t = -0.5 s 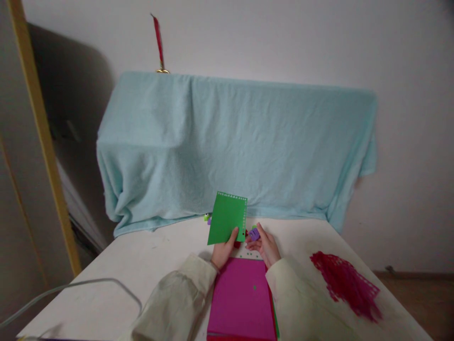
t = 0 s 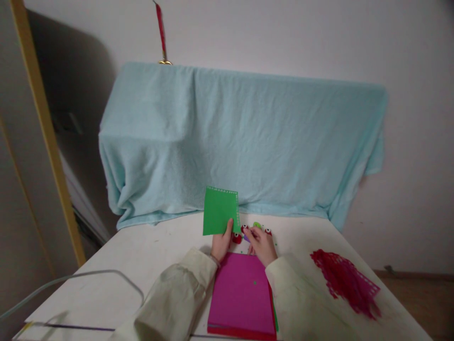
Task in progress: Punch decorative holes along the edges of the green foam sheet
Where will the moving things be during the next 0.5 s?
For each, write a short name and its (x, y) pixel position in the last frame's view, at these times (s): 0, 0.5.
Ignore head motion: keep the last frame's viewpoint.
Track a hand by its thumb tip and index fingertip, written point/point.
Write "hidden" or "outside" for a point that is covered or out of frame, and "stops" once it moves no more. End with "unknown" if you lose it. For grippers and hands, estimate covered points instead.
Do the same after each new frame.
left hand: (232, 222)/(235, 229) (233, 222)/(234, 240)

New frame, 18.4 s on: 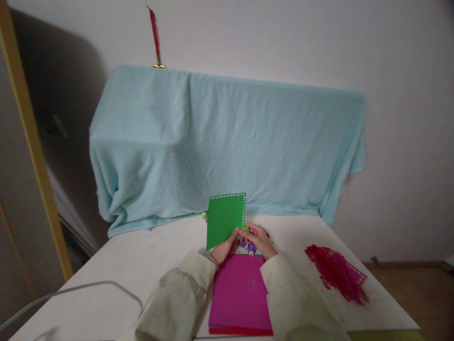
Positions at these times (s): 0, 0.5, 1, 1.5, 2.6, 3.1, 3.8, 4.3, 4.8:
lime green craft punch: (244, 230) (244, 230) (243, 229) (244, 230) (244, 231) (247, 232) (255, 229) stops
right hand: (241, 232)/(242, 235) (241, 232)/(242, 236) (240, 232)/(241, 235) (240, 233)/(242, 234) (240, 231)/(242, 235) (245, 224)/(243, 229) (259, 218)/(253, 226) stops

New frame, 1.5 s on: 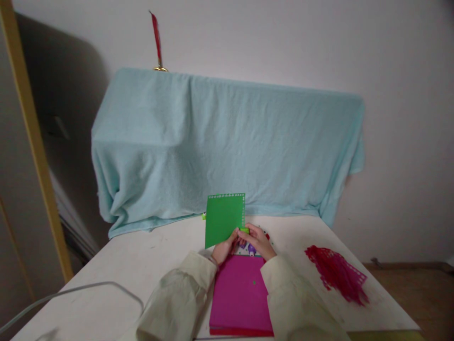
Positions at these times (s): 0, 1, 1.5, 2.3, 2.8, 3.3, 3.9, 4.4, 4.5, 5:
lime green craft punch: (244, 231) (244, 231) (247, 233) (256, 229) (255, 227) (255, 227) (259, 228) (259, 227) (259, 227) (256, 225)
left hand: (239, 234)/(241, 242) (233, 245)/(236, 232) (233, 229)/(238, 247) (235, 227)/(234, 247) stops
right hand: (240, 233)/(242, 235) (240, 232)/(242, 236) (246, 225)/(244, 230) (259, 218)/(253, 227) (257, 218)/(253, 226) (256, 219)/(253, 224) (259, 219)/(255, 224) (259, 219)/(253, 223) (259, 219)/(253, 223) (251, 224)/(251, 216)

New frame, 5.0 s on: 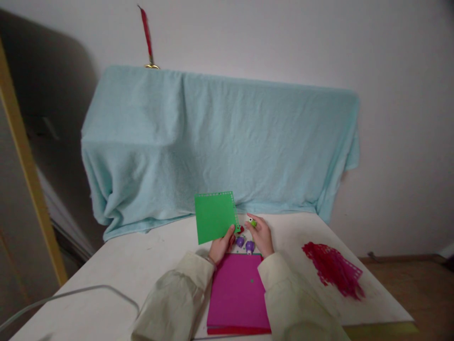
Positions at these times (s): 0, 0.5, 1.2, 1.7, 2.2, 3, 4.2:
green foam sheet: (215, 217) (215, 217) (214, 217) (216, 218) (217, 218) (238, 204) (238, 203)
lime green craft punch: (253, 224) (250, 229) (248, 232) stops
right hand: (248, 222)/(248, 215) (245, 229)/(245, 226) (245, 233)/(243, 229) (246, 222)/(244, 219) (242, 225)/(241, 226) (261, 216)/(260, 215) (254, 219)/(253, 220)

